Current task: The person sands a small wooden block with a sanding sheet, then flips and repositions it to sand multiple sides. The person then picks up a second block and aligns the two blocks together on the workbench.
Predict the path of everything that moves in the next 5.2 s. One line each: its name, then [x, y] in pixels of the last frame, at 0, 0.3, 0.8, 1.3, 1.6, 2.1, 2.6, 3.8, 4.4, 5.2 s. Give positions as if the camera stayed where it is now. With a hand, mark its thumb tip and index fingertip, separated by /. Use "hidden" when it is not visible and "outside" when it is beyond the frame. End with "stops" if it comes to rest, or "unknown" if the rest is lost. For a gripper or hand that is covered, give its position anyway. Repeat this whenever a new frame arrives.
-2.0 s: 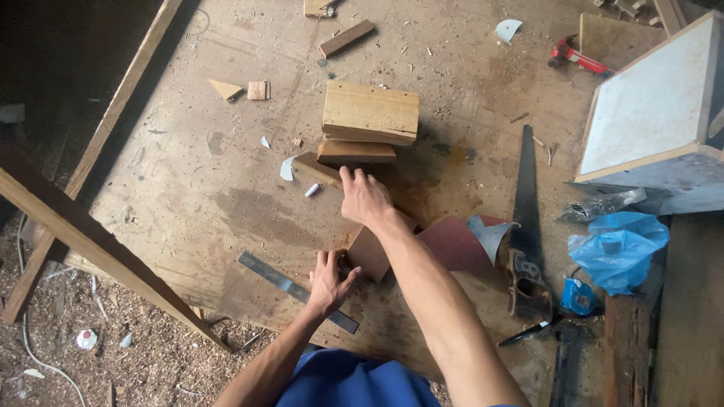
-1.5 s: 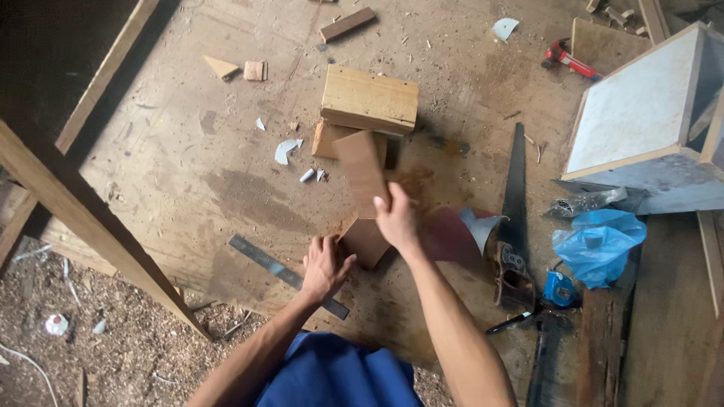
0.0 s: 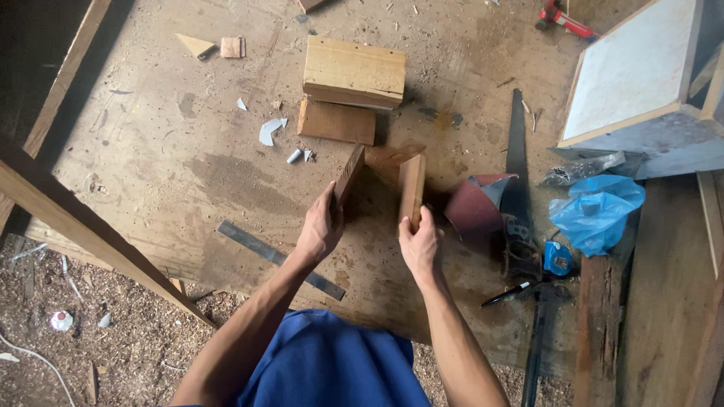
wide brown wooden block: [348, 181] [341, 177] [347, 179] [349, 180] [349, 180] [349, 178] [355, 185] [375, 199] [354, 176] [349, 177]
left hand: [338, 207]/[331, 180] [338, 206]/[326, 183] [345, 215]/[328, 179] [350, 219]/[333, 182] [351, 221]/[332, 182] [352, 223]/[332, 183] [363, 218]/[333, 181] [370, 213]/[364, 177] [354, 196]/[346, 156] [347, 208]/[335, 168]
right hand: [407, 218]/[422, 206] [398, 217]/[423, 193] [392, 216]/[419, 189] [389, 211]/[421, 188] [388, 212]/[423, 189] [389, 205]/[423, 181] [387, 208]/[421, 180] [401, 212]/[427, 186] [393, 210]/[423, 182] [413, 217]/[433, 199]

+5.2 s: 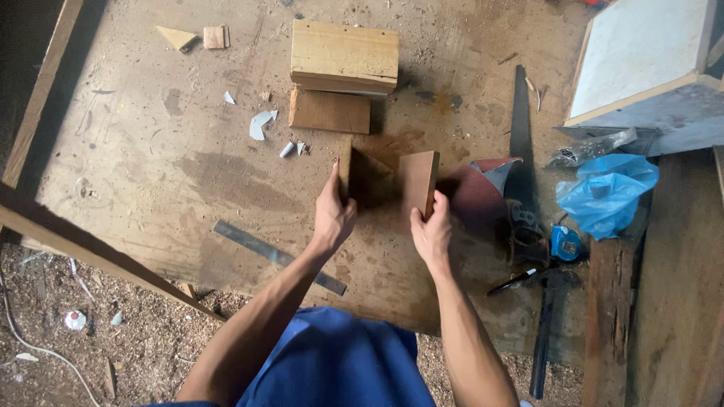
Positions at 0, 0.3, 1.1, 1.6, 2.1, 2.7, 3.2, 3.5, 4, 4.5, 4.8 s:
wide brown wooden block: [345, 172] [329, 196] [345, 182] [350, 188] [351, 194] [352, 189] [359, 184] [359, 184] [363, 179] [360, 179] [358, 187]
wide reddish-brown wooden block: [417, 187] [440, 223] [420, 202] [409, 205] [402, 194] [408, 196] stops
left hand: [345, 205]/[331, 163] [328, 224]/[313, 189] [345, 212]/[334, 180] [346, 218]/[336, 186] [347, 224]/[335, 188] [351, 219]/[340, 178] [360, 210]/[347, 176] [362, 208]/[349, 173] [364, 199]/[350, 166] [364, 194]/[346, 165] [333, 145]/[303, 119]
right hand: [414, 210]/[434, 191] [439, 247]/[456, 230] [419, 222]/[435, 209] [415, 220]/[434, 207] [382, 225]/[421, 189] [406, 218]/[420, 196] [402, 211]/[412, 188] [400, 211]/[416, 185] [402, 210]/[417, 184] [403, 210]/[425, 183] [416, 216]/[439, 190]

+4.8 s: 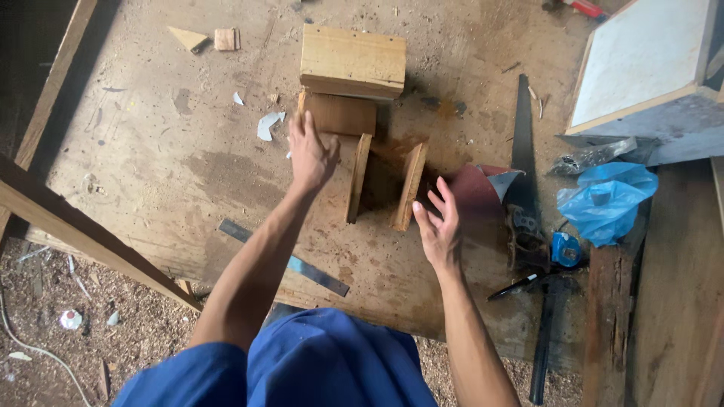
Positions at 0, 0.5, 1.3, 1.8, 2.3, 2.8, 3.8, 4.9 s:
wide reddish-brown wooden block: [411, 187] [411, 187] [410, 184] [411, 183] [420, 162] stops
narrow brown wooden block: [337, 114] [348, 122] [349, 122] [338, 122] [385, 135] [397, 177] stops
left hand: [334, 137]/[303, 110] [335, 156]/[313, 104] [295, 128]/[321, 101] [321, 155]/[303, 104] [385, 191]/[339, 142] [358, 200]/[344, 170] [363, 232]/[363, 174] [365, 232]/[359, 170]
right hand: [417, 207]/[440, 181] [412, 196]/[437, 171] [406, 185]/[430, 162] [405, 186]/[427, 162] [393, 186]/[399, 157] [404, 193]/[426, 177] stops

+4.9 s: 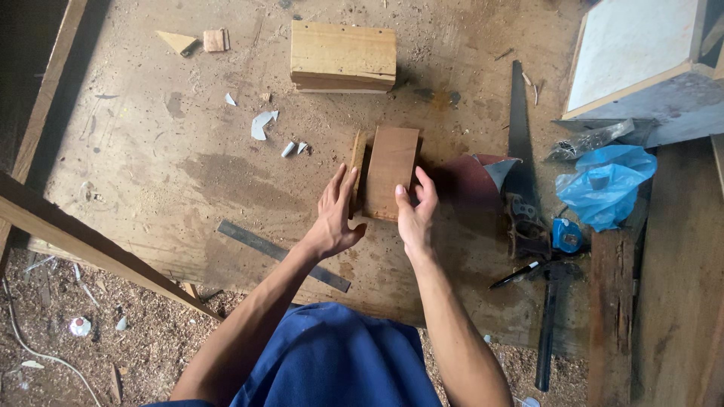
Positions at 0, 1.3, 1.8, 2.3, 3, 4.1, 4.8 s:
wide brown wooden block: [358, 170] hidden [356, 171] [359, 171] [356, 172] [322, 169] [346, 167]
narrow brown wooden block: [390, 173] [373, 172] [387, 168] [389, 171] [381, 175] [340, 172] [373, 170]
left hand: [362, 228]/[353, 166] [361, 228]/[345, 171] [360, 222]/[343, 173] [355, 216]/[344, 171] [357, 217]/[342, 173] [322, 211]/[307, 172] [341, 206]/[348, 171]
right hand: [400, 188]/[419, 170] [384, 189]/[399, 172] [396, 188]/[414, 170] [399, 192]/[412, 173] [392, 191]/[404, 172] [335, 186]/[333, 178] [367, 187]/[370, 170]

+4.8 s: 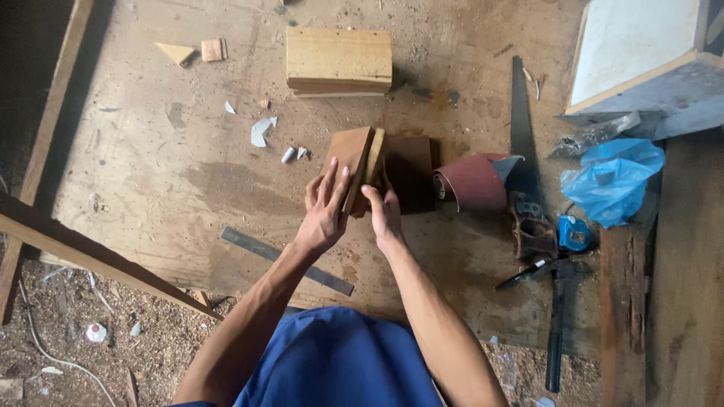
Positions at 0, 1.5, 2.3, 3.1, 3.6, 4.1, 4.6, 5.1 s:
left hand: [341, 206]/[346, 171] [329, 212]/[345, 182] [328, 183]/[312, 159] [331, 171]/[318, 152] stops
right hand: [366, 187]/[370, 169] [360, 190]/[362, 198] [356, 183]/[371, 186] [357, 183]/[371, 176] [359, 183]/[370, 178] [363, 178]/[377, 172] [366, 170]/[381, 164] [362, 176]/[379, 166]

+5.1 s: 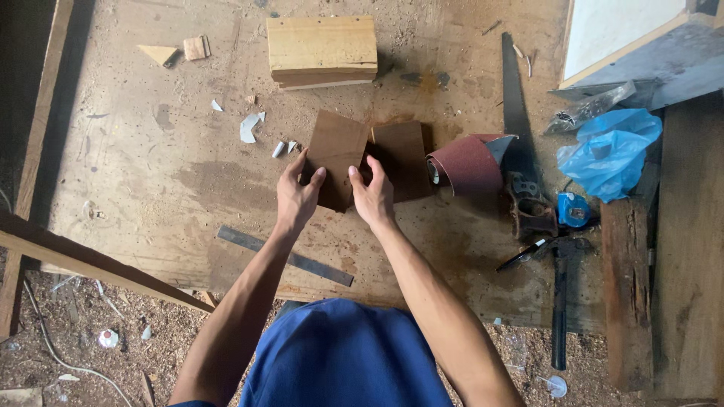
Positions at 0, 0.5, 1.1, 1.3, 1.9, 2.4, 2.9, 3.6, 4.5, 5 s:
wide brown wooden block: [334, 159] [332, 156] [328, 156] [326, 160] [332, 164] [324, 174] [320, 169] [338, 176] stops
narrow brown wooden block: hidden hidden hidden [355, 158] [354, 162] [357, 172] [362, 178] [383, 183] stops
clear plastic bag of nails: [590, 107] [590, 107] [590, 107] [590, 107] [590, 107] [590, 107] [590, 107] [590, 107] [590, 120] [605, 135]
left hand: [323, 169]/[305, 145] [321, 168]/[306, 146] [318, 167]/[304, 147] [317, 173]/[307, 164] [344, 191]/[318, 165] [334, 209]/[305, 165] [325, 207]/[305, 167] [420, 235]/[429, 205] [567, 127]/[561, 126] [599, 139]/[602, 137]
right hand: [352, 168]/[369, 156] [353, 170]/[365, 161] [346, 177]/[358, 166] [342, 177]/[360, 166] [356, 175]/[365, 163] [354, 187]/[374, 170] [369, 198]/[373, 187] [425, 225]/[429, 208] [578, 151]/[576, 138] [602, 143]/[596, 141]

